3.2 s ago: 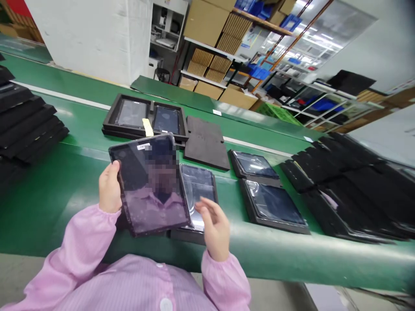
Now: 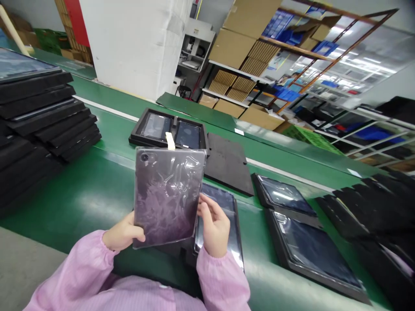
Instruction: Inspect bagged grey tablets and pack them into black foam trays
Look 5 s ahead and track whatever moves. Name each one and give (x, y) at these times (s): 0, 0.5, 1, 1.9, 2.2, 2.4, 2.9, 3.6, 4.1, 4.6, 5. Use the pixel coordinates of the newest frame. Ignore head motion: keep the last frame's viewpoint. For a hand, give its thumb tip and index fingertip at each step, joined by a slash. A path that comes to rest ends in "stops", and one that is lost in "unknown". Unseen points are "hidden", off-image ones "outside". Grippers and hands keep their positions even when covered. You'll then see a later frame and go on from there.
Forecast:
bagged grey tablet: (169, 197) (173, 192) (176, 202) (170, 207) (163, 208) (167, 202) stops
black foam lid: (228, 162) (228, 162) (228, 162) (228, 162) (228, 162) (229, 160) (234, 160) (190, 121) (177, 133) (171, 136) (170, 136)
yellow paper label: (170, 141) (170, 141) (170, 141) (170, 141) (170, 141) (170, 141) (170, 141) (170, 141) (168, 143) (103, 82) (174, 127)
left hand: (143, 240)/(154, 218) (152, 232)/(158, 216) (151, 235)/(161, 220) (147, 199)/(158, 198) (151, 208)/(148, 196) (144, 200)/(140, 190) (160, 142)/(160, 140) (159, 147)/(157, 146) (167, 146)/(165, 146) (112, 97)/(109, 97) (171, 131)/(168, 126)
right hand: (202, 200)/(198, 195) (150, 233)/(146, 243) (166, 240)/(169, 249) (162, 237)/(151, 219) (155, 238)/(146, 231) (237, 180)/(240, 178) (265, 177)/(264, 178) (235, 124)/(233, 126) (214, 127)/(213, 129) (210, 125)/(211, 126) (204, 124)/(206, 123)

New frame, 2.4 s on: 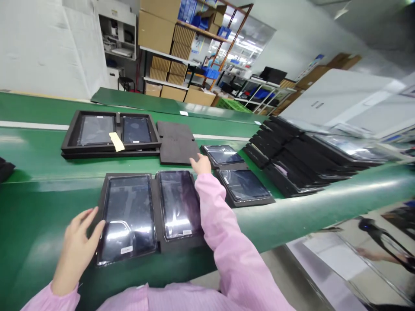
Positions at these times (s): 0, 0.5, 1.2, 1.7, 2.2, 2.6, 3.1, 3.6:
black foam lid: (178, 143) (183, 141) (134, 114) (126, 130) (120, 135) (119, 135) (115, 129) (115, 127)
yellow paper label: (117, 141) (117, 141) (117, 141) (114, 146) outside (114, 128) (119, 130) (119, 130)
stacked black foam trays with tablets: (113, 135) (113, 135) (113, 135) (113, 135) (113, 135) (113, 135) (115, 141) (116, 143)
left hand: (100, 219)/(96, 209) (105, 147)/(106, 144) (107, 152)/(105, 152) (115, 148)/(113, 149) outside (112, 132)/(108, 128) (83, 128)/(66, 134) (81, 132)/(69, 136)
right hand: (187, 158)/(189, 156) (207, 147)/(207, 148) (173, 109)/(173, 111) (158, 116)/(159, 118) (154, 115)/(156, 116) (148, 115)/(150, 114) (151, 150)/(157, 134) (148, 149)/(150, 139)

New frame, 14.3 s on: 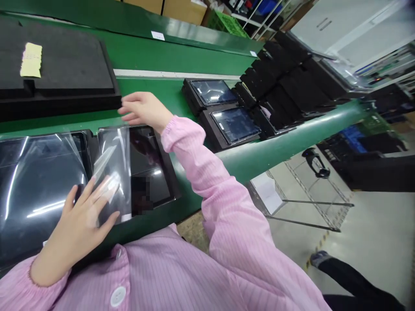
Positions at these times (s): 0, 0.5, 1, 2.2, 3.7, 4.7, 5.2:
bagged grey tablet: (39, 194) hidden hidden outside (97, 196) (55, 171) (83, 179)
bagged grey tablet: (137, 171) (137, 172) (123, 175) outside (109, 177) (64, 165) (100, 171)
right hand: (121, 103)/(121, 105) (147, 173)/(160, 162) (142, 166)/(143, 158) unknown

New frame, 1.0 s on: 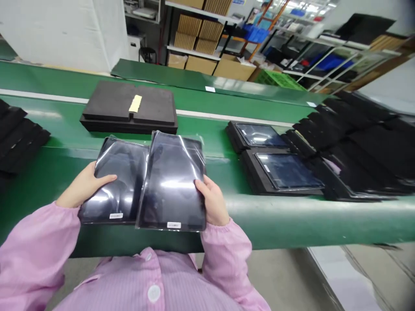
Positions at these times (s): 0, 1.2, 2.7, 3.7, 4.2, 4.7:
bagged grey tablet: hidden (136, 170) (165, 188) (154, 163) (157, 175) (179, 149)
bagged grey tablet: (174, 182) (142, 157) (177, 177) (164, 161) (170, 172) (193, 139)
right hand: (191, 180)/(189, 175) (152, 189)/(153, 166) (165, 226)/(178, 186) (153, 230)/(164, 173) (153, 219)/(158, 173) (165, 177)/(163, 176)

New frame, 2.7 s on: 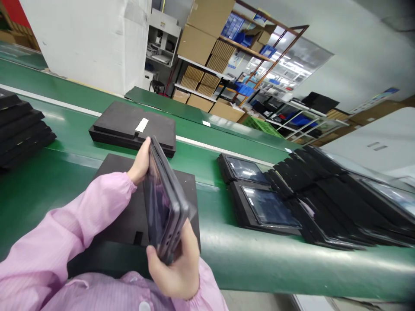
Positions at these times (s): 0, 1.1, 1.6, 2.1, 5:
bagged grey tablet: (161, 203) (156, 179) (155, 190) (178, 170) (167, 198)
bagged grey tablet: (172, 194) (165, 179) (167, 190) (191, 164) (179, 190)
left hand: (149, 136)/(159, 146) (156, 113)/(173, 124) (149, 135)/(161, 142) (170, 123)/(171, 139) (165, 130)/(171, 147)
right hand: (156, 241)/(175, 201) (146, 241)/(162, 189) (145, 233)/(157, 188) (162, 193)/(160, 192) (148, 237)/(176, 190)

